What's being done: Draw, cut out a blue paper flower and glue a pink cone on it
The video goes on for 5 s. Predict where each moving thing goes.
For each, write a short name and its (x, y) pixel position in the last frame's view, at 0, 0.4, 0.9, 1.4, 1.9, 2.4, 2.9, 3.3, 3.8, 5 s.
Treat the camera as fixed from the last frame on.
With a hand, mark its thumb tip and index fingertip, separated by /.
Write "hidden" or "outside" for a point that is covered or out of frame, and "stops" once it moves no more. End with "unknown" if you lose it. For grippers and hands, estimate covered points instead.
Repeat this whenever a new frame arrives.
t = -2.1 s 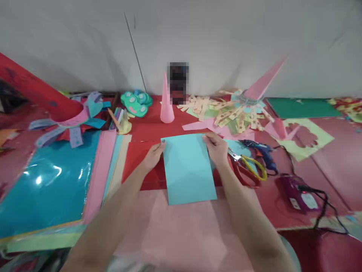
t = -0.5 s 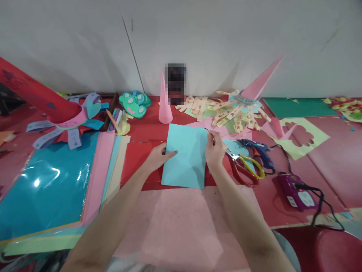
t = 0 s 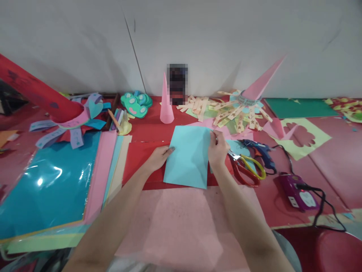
light blue paper sheet: (189, 156) (193, 151) (195, 148) (195, 148) (195, 132) (174, 170) (171, 171) (171, 169) (170, 169) (169, 158)
left hand: (176, 148)/(166, 156) (176, 149)/(167, 156) (176, 150)/(170, 158) (177, 150)/(168, 157) (160, 138)/(166, 134) (146, 162)/(156, 156) (152, 154)/(159, 146) (158, 156)/(160, 148) (158, 156)/(159, 148) unknown
right hand: (213, 133)/(210, 133) (221, 130)/(218, 132) (225, 129)/(223, 132) (224, 130)/(220, 133) (231, 121)/(229, 126) (210, 176)/(196, 177) (199, 178)/(186, 179) (190, 146)/(185, 146) (190, 143)/(188, 148) unknown

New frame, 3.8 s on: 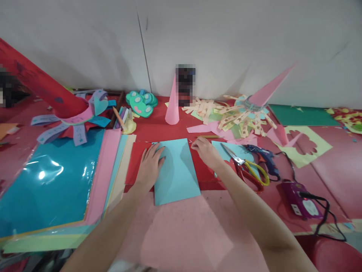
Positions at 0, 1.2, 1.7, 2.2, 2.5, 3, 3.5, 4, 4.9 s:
light blue paper sheet: (176, 171) (176, 160) (176, 160) (176, 160) (176, 169) (179, 168) (182, 170) (181, 171) (180, 174)

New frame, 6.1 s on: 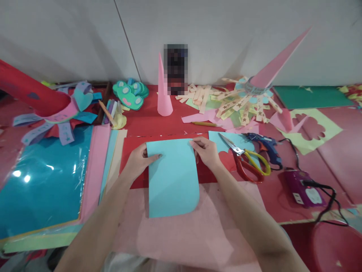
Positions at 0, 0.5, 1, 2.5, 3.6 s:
light blue paper sheet: (173, 177) (173, 180) (172, 178) (179, 154) (183, 144)
left hand: (161, 154)/(157, 148) (150, 144)/(150, 151) (149, 144)/(147, 153) (163, 154)/(158, 158) (163, 156)/(163, 156)
right hand: (190, 142)/(191, 145) (189, 144)/(190, 146) (189, 143)/(190, 145) (205, 132)/(205, 135) (213, 130)/(212, 132)

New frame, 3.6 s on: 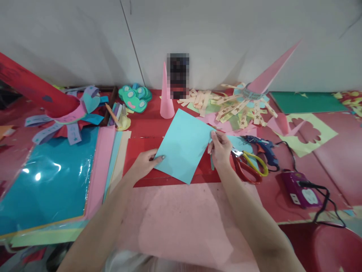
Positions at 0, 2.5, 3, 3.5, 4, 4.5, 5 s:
light blue paper sheet: (184, 145) (184, 153) (184, 153) (177, 158) (181, 156) (180, 150) (184, 148)
yellow pen: (205, 127) (205, 127) (190, 123) (188, 127) (186, 131) (220, 137) (223, 138)
left hand: (165, 156)/(166, 156) (201, 126)/(201, 123) (182, 125)/(183, 123) (165, 145)/(170, 139) (181, 174)/(181, 161) (175, 167)/(176, 166) (165, 160)/(181, 154)

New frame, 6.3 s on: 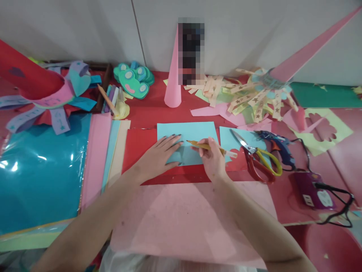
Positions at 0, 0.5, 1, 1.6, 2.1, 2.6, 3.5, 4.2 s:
yellow pen: (209, 147) (202, 159) (202, 162) (201, 164) (201, 164) (202, 163) (203, 161) (246, 139)
right hand: (209, 137)/(199, 144) (188, 152)/(196, 161) (189, 155)/(196, 165) (188, 156)/(196, 167) (188, 156)/(196, 168) (188, 155)/(195, 167) (190, 153)/(197, 163) (245, 128)/(242, 137)

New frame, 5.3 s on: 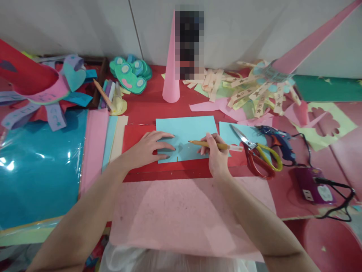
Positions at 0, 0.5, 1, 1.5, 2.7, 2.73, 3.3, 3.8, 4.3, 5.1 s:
yellow pen: (214, 145) (216, 144) (210, 150) (206, 148) (197, 158) (196, 158) (204, 152) (196, 156) stops
left hand: (169, 156)/(173, 153) (172, 161)/(179, 150) (173, 159)/(181, 144) (170, 154)/(177, 145) (162, 149)/(177, 142) stops
right hand: (207, 132)/(204, 144) (209, 130)/(206, 142) (200, 138)/(197, 148) (196, 137)/(192, 147) (182, 150)/(190, 159) (181, 150)/(189, 160) (192, 143)/(199, 156) (182, 149)/(190, 159) stops

